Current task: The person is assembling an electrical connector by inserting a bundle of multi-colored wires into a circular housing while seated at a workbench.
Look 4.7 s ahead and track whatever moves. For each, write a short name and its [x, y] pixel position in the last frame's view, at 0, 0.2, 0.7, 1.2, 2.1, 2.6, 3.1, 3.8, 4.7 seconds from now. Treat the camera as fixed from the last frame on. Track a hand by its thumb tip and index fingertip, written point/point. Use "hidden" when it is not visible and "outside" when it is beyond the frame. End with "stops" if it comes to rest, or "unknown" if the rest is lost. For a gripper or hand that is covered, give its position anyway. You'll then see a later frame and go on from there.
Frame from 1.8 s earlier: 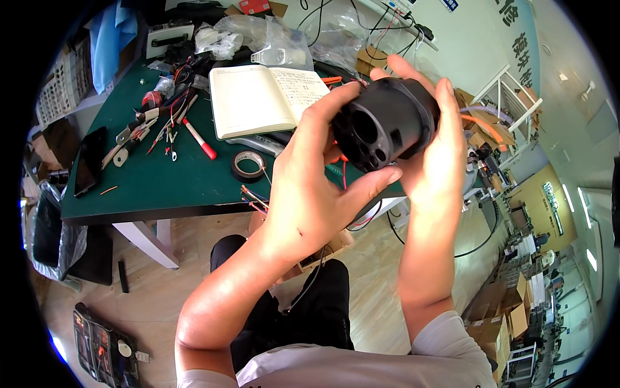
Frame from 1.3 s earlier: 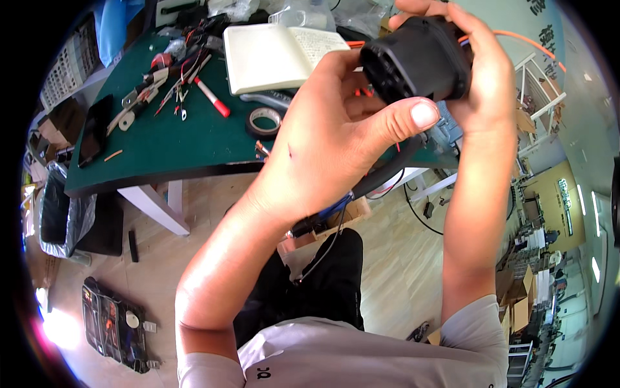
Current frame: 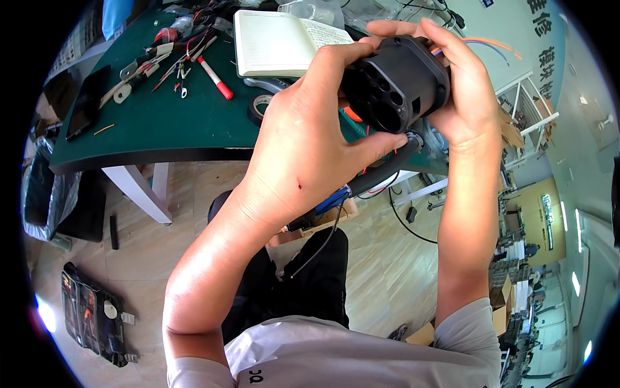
black circular connector housing: [395, 83] [399, 79] [400, 107] [398, 138] [407, 150] [407, 159] [412, 161] [411, 165] [410, 171]
black cable with pin connector and colored wires: [302, 219] [302, 219] [302, 219] [290, 211] stops
left hand: [388, 140]/[362, 56] [395, 140]/[364, 51] [270, 215]/[231, 146] [290, 239]/[270, 202] stops
right hand: [431, 20]/[376, 26] [466, 19]/[390, 6] [466, 64]/[407, 46] [442, 100]/[398, 86] [446, 120]/[412, 101] [456, 146]/[430, 115] [456, 152]/[437, 123] [455, 158]/[436, 129] [451, 162]/[434, 136]

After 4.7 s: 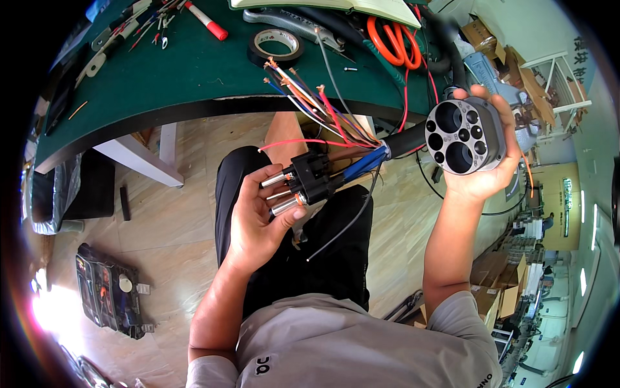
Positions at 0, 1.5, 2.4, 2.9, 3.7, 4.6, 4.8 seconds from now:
black circular connector housing: [463, 135] [490, 179] [497, 186] [489, 187] [489, 187] [484, 183] [486, 182]
black cable with pin connector and colored wires: [312, 178] [376, 174] [395, 179] [364, 179] [368, 180] [373, 179] [378, 179]
left hand: [307, 209]/[280, 167] [371, 229]/[312, 177] [391, 229]/[321, 165] [365, 229]/[290, 163] [363, 225]/[296, 167] [372, 226]/[310, 168] [377, 227]/[331, 182]
right hand: [512, 133]/[498, 96] [528, 180]/[526, 147] [533, 183]/[534, 150] [529, 182]/[528, 151] [530, 179]/[527, 146] [525, 174]/[520, 140] [524, 172]/[521, 140]

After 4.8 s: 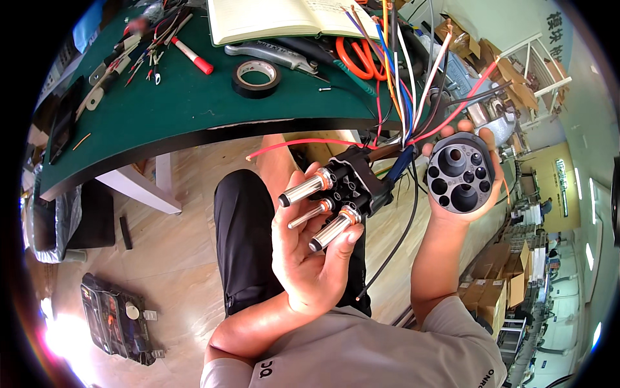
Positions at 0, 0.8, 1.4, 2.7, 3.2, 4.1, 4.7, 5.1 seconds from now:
black circular connector housing: [460, 174] [452, 173] [450, 173] [447, 173] [448, 178] [448, 181] [455, 178] [456, 178]
black cable with pin connector and colored wires: [356, 184] [341, 184] [335, 184] [338, 184] [321, 179] [321, 191] [324, 184] [321, 182]
left hand: [359, 226]/[314, 191] [338, 228]/[279, 178] [334, 227]/[273, 180] [340, 226]/[276, 173] [324, 221]/[263, 168] [329, 236]/[268, 184] [330, 228]/[265, 176] [327, 226]/[262, 174]
right hand: [497, 158]/[487, 128] [491, 158]/[477, 129] [487, 160]/[474, 133] [483, 162]/[468, 134] [483, 168]/[469, 142] [475, 165]/[464, 144] [483, 159]/[473, 137] [485, 160]/[474, 138]

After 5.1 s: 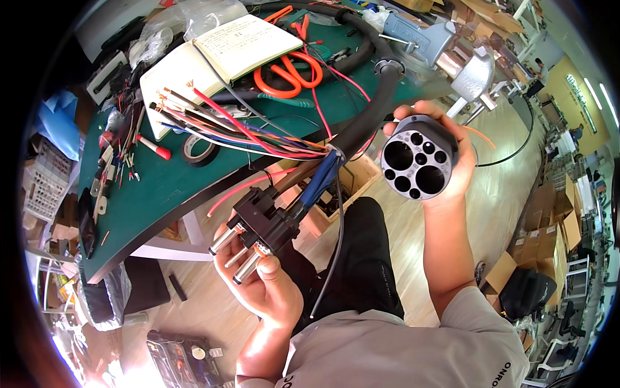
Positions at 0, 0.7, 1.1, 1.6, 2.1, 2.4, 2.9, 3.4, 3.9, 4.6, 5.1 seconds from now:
black circular connector housing: [418, 158] [413, 160] [408, 161] [405, 160] [415, 153] [416, 156] [409, 158] [402, 161] [401, 161] [405, 159] [394, 162]
left hand: [266, 261]/[224, 227] [263, 262]/[222, 228] [260, 264]/[222, 230] [265, 261]/[226, 226] [280, 256]/[232, 221] [278, 252]/[230, 220] unknown
right hand: [451, 120]/[419, 103] [447, 124]/[415, 108] [442, 124]/[410, 108] [438, 123]/[404, 108] [443, 120]/[406, 105] [442, 120]/[407, 105] unknown

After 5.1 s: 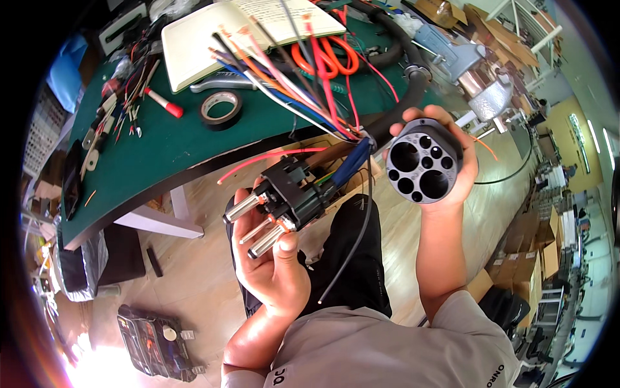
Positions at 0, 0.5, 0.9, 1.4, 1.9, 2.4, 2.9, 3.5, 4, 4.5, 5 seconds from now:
black circular connector housing: [424, 162] [419, 163] [416, 165] [412, 167] [407, 168] [407, 150] [418, 74] [395, 40] [371, 25] [376, 33] [376, 39]
black cable with pin connector and colored wires: [293, 192] [297, 193] [298, 192] [295, 194] [294, 195] [282, 199] [280, 194] [275, 195] [267, 198] [273, 202] [275, 204]
left hand: [288, 233]/[245, 193] [288, 236]/[238, 197] [281, 232]/[239, 197] [281, 234]/[239, 199] [282, 235]/[241, 201] [271, 231]/[242, 206] [269, 229]/[241, 203] [270, 231]/[245, 208] [285, 230]/[261, 210] [291, 233]/[271, 218] [290, 233]/[274, 216]

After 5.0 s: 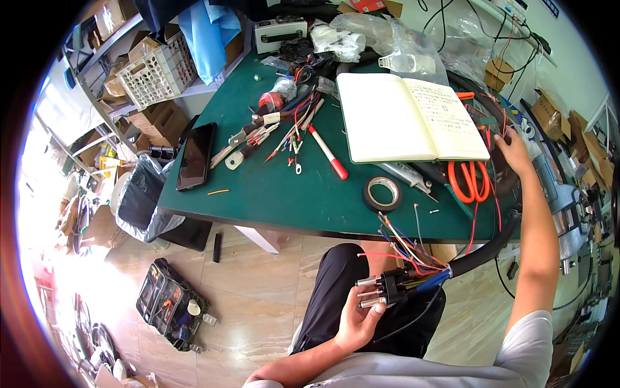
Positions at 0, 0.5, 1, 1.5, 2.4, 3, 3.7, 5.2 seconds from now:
wire bundle with metal ring lugs: [265, 130] [265, 130] [265, 130] [269, 127] [287, 129] [295, 115] [291, 130] [309, 132]
left hand: [384, 306]/[375, 286] [382, 307]/[373, 284] [320, 286]/[311, 273] [241, 145]/[233, 137] [270, 159]/[267, 152] [315, 130]/[296, 130] [295, 118]/[298, 128] [325, 177]/[310, 144]
right hand: [499, 136]/[505, 127] [479, 345]/[485, 336] outside [523, 289]/[521, 275] [488, 281]/[483, 271] [489, 283]/[483, 274] [500, 275]/[497, 263] [387, 182]/[378, 154]

